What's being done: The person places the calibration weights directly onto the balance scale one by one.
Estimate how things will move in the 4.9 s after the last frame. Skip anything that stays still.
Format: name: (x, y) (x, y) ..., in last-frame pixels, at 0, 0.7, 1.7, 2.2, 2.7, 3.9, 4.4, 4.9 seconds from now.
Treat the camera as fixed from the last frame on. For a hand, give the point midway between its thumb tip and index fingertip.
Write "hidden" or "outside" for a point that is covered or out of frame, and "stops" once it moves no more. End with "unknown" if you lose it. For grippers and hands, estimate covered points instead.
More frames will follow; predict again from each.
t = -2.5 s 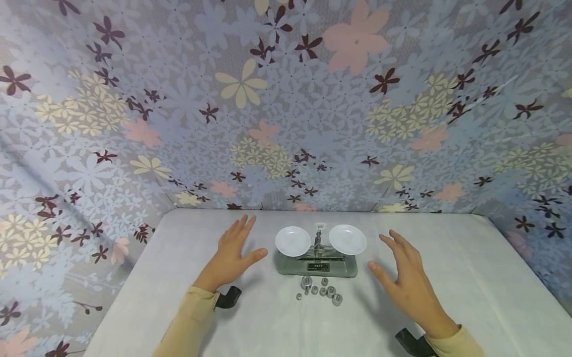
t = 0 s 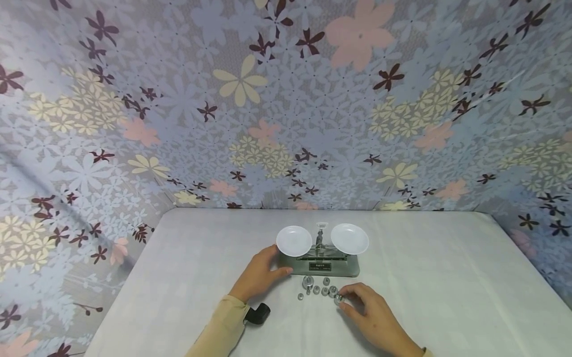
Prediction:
steel calibration weight: (339, 299) (339, 300) (338, 299) (339, 294) (339, 286) (334, 267) (333, 258) (336, 249)
right hand: (345, 296) (346, 295) (347, 292) (347, 288) (348, 281) (342, 263) (342, 255) (345, 245)

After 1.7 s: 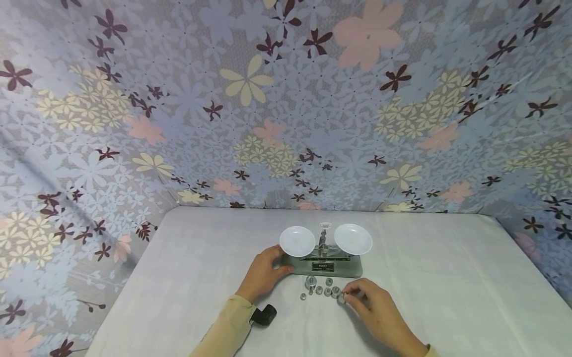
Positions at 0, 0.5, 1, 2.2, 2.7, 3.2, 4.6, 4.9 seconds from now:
steel calibration weight: (341, 299) (343, 295) (342, 287) (338, 268) (337, 259) (340, 249) (348, 236) (349, 237)
right hand: (350, 293) (351, 289) (351, 282) (345, 264) (346, 255) (349, 246) (357, 232) (357, 232)

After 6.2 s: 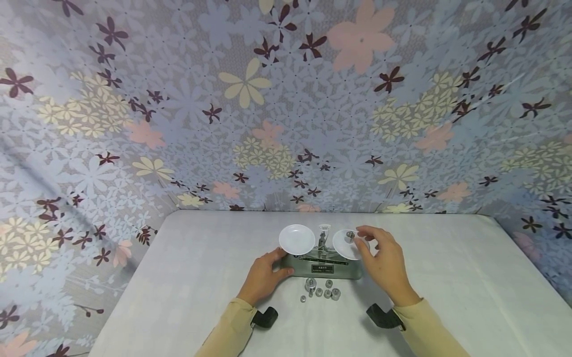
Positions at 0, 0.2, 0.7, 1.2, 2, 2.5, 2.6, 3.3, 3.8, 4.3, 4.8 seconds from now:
right hand: (363, 233) (364, 236) (356, 249) (352, 261) (344, 278) (343, 284) (342, 284) (342, 289) stops

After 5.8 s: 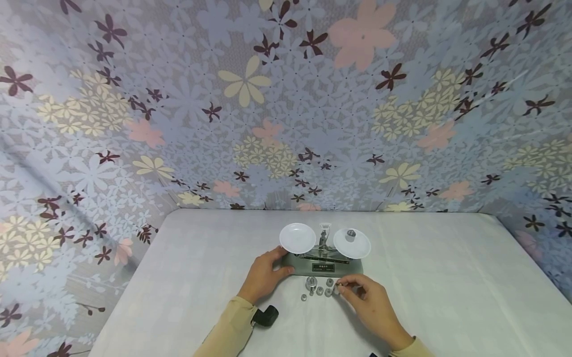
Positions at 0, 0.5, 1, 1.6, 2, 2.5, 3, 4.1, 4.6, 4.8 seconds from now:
steel calibration weight: (337, 290) (337, 287) (341, 283) (350, 271) (353, 267) (357, 261) (358, 256) (358, 245) stops
right hand: (345, 284) (346, 281) (348, 278) (356, 266) (361, 260) (364, 255) (367, 249) (368, 239) stops

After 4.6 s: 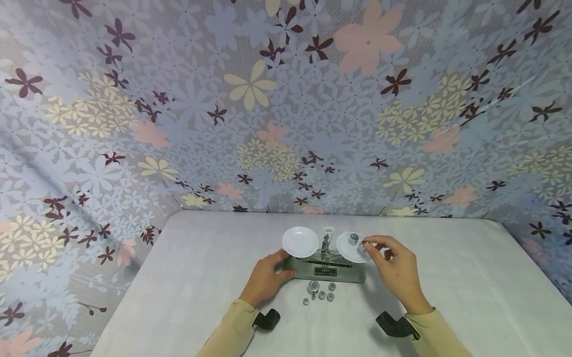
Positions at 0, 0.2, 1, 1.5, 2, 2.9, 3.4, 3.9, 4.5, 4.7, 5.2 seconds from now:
right hand: (372, 242) (371, 241) (371, 240) (370, 239) (370, 238) (372, 240) (368, 247) (359, 257) (346, 271) (341, 275) (338, 284)

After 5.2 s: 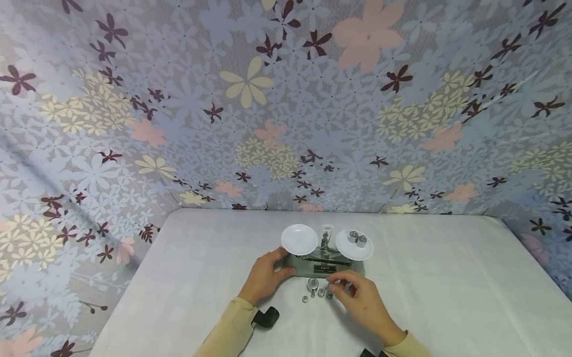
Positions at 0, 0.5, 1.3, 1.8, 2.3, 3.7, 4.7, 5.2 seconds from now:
small steel calibration weight: (329, 295) (329, 295) (328, 295) (329, 295) (329, 295) (329, 294) (332, 290) (337, 285)

